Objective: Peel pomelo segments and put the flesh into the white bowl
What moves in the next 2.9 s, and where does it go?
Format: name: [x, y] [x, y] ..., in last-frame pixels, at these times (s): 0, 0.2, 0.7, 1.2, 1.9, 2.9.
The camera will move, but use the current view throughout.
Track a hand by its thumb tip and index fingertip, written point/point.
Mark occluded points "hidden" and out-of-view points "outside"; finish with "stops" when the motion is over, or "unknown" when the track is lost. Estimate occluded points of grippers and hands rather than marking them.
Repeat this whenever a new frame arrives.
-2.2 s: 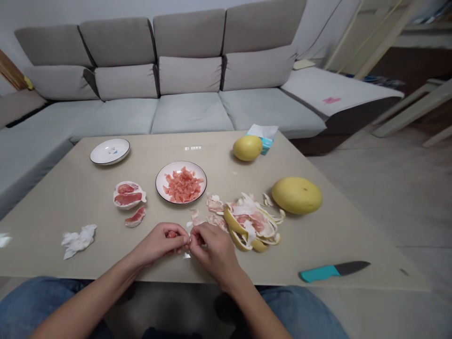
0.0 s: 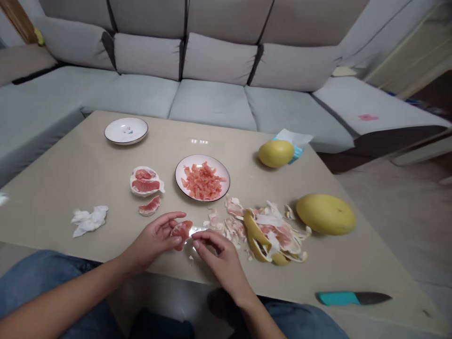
pink pomelo segment: [182, 231] [183, 237] [183, 249] [184, 262] [184, 269] [182, 261]
left hand: [184, 238]/[186, 217] [188, 246]/[188, 228] [191, 254]/[187, 251] [183, 257]/[193, 256] [186, 269]/[195, 266] [189, 259]/[192, 242]
right hand: [197, 241]/[192, 238] [193, 245]/[188, 244] [196, 254]/[191, 256] [191, 256]/[188, 261] [191, 265]/[190, 269] [195, 263]/[188, 266]

